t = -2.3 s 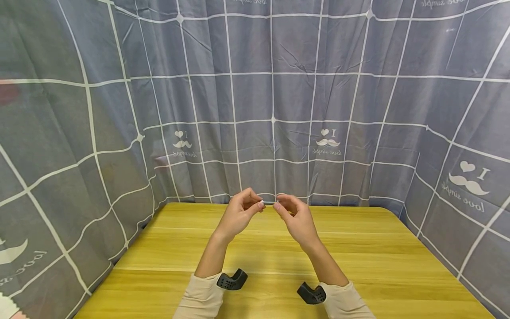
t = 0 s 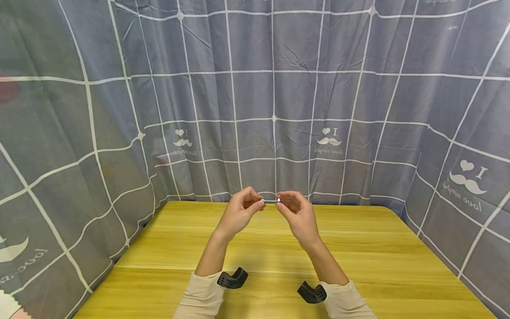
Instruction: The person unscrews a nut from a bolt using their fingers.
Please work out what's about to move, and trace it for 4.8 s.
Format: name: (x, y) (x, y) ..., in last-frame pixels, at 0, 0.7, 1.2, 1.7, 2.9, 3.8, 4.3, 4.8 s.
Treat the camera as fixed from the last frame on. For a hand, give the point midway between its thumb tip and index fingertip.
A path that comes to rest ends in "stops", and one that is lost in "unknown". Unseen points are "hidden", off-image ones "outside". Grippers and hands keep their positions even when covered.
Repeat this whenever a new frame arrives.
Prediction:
silver metal bolt: (269, 201) (268, 201) (268, 201) (268, 202) (268, 201) (267, 205) (260, 217) (254, 233)
small metal nut: (278, 200) (278, 201) (277, 202) (278, 202) (279, 201) (285, 205) (305, 217) (315, 232)
left hand: (261, 203) (260, 203) (259, 203) (260, 204) (259, 204) (258, 206) (250, 219) (245, 234)
right hand: (274, 201) (274, 202) (272, 204) (273, 203) (273, 202) (281, 206) (300, 216) (311, 234)

